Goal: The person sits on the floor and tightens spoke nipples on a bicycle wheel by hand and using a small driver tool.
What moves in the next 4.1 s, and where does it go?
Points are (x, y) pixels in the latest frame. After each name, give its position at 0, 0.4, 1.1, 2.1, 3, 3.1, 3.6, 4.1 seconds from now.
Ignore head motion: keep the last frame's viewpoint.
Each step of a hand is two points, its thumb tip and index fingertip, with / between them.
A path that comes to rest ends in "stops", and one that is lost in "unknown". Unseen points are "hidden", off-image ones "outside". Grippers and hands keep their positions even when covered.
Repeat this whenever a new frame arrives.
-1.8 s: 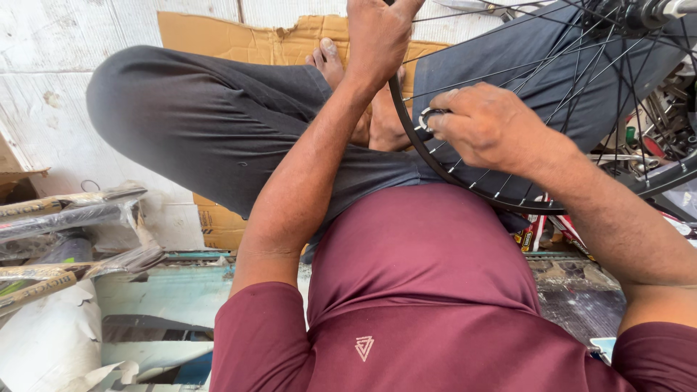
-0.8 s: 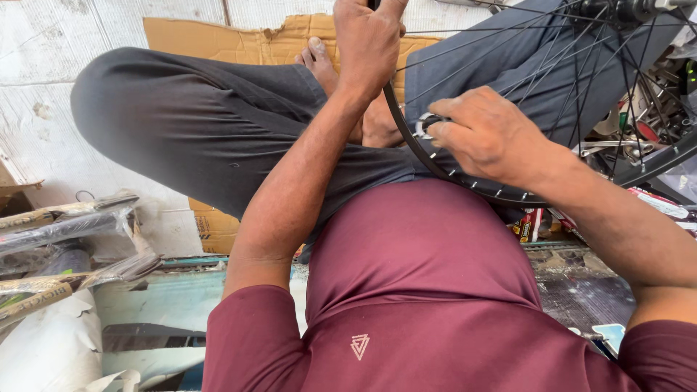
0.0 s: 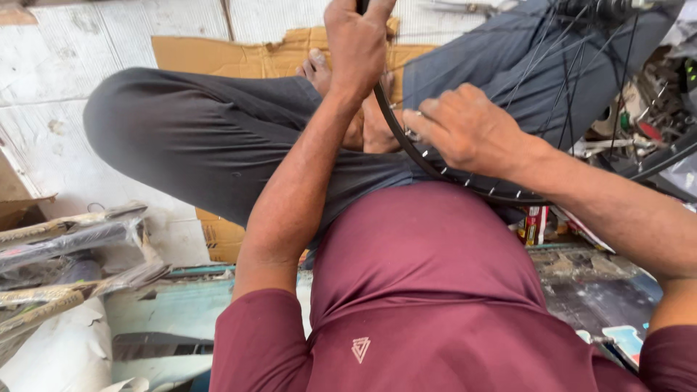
black spoked bicycle wheel: (561, 65) (559, 67) (567, 51) (559, 64) (563, 65) (564, 64) (563, 67) (558, 70)
small round metal spoke wrench: (415, 133) (412, 131) (401, 114) (404, 118) (420, 132) (415, 120) (441, 128) (437, 144)
left hand: outside/(388, 10) outside/(390, 12) outside outside outside/(384, 9) outside/(396, 9) outside/(399, 25) (412, 9)/(408, 40)
right hand: (436, 136)/(410, 113) (403, 122)/(415, 114) (417, 123)/(402, 108) (401, 128)/(409, 116) (417, 137)/(407, 104) (417, 125)/(410, 105) (433, 137)/(439, 119) (434, 143)/(438, 136)

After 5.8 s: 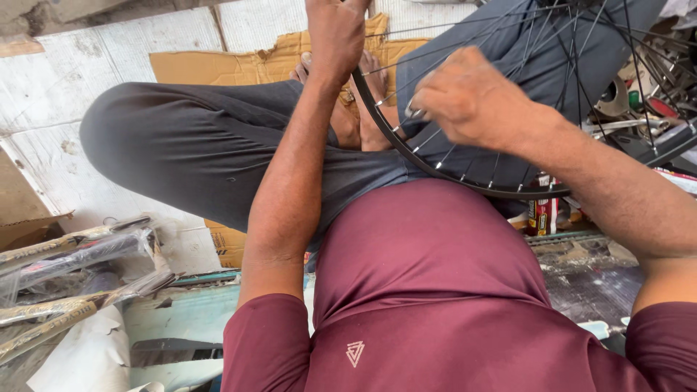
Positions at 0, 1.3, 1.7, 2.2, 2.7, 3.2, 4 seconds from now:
black spoked bicycle wheel: hidden (545, 48) (549, 51) (545, 54) (542, 55) (545, 57) (558, 56)
small round metal spoke wrench: (416, 110) (397, 124) (403, 121) (403, 127) (405, 128) (408, 132) (425, 127)
right hand: (432, 116)/(421, 108) (393, 112)/(409, 107) (405, 124)/(398, 111) (399, 126)/(409, 113) (405, 128)/(402, 112) (409, 136)/(394, 114) (418, 137)/(417, 114)

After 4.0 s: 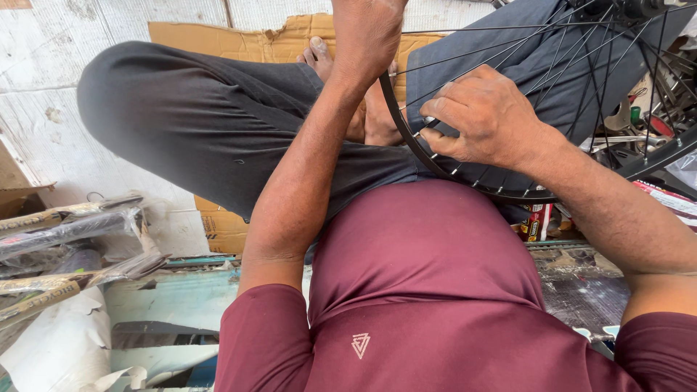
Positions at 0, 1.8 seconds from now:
small round metal spoke wrench: (436, 123) (435, 138)
right hand: (427, 133)/(430, 110) (445, 158)/(444, 145)

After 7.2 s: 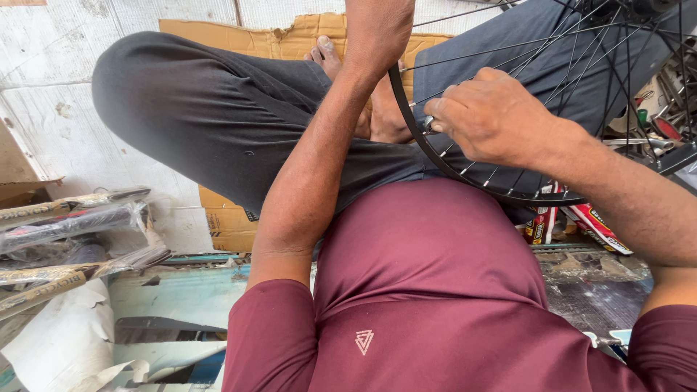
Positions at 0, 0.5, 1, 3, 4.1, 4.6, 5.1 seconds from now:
small round metal spoke wrench: (432, 124) (443, 113) (428, 122) (429, 137) (427, 128) (423, 125) (425, 123)
right hand: (441, 130)/(434, 113) (451, 130)/(449, 119) (432, 137)/(435, 127) (421, 129)/(440, 116) (425, 121)/(427, 107) (433, 136)/(433, 110) (434, 141)/(429, 119)

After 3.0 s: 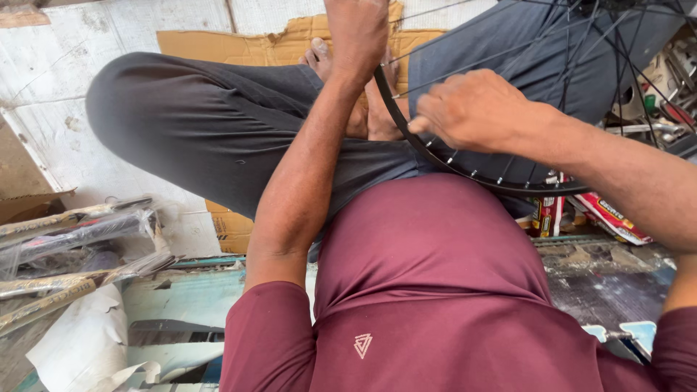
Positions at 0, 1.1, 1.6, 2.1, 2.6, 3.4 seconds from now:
small round metal spoke wrench: (426, 133) (422, 124) (419, 120) (418, 119) (426, 110) (437, 126)
right hand: (417, 125)/(436, 111) (420, 116)/(422, 103) (429, 132)/(428, 105) (429, 137)/(422, 115) (424, 112)/(440, 107) (433, 129)/(439, 118)

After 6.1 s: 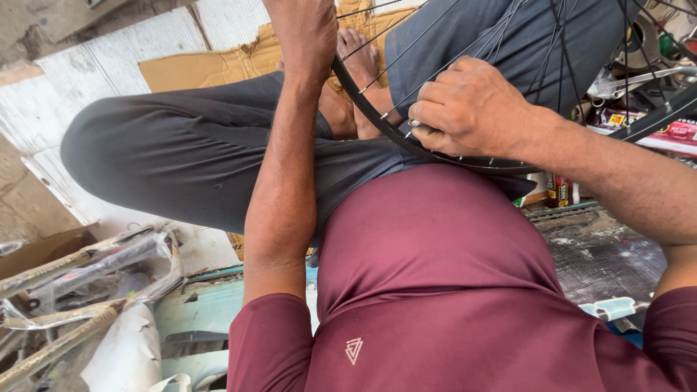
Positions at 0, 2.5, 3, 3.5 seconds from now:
black spoked bicycle wheel: (534, 46) hidden hidden (537, 21)
small round metal spoke wrench: (419, 124) (409, 114) (400, 107) (406, 90)
right hand: (417, 130)/(422, 114) (414, 119)/(415, 97) (399, 106)/(401, 94) (408, 99)/(410, 82)

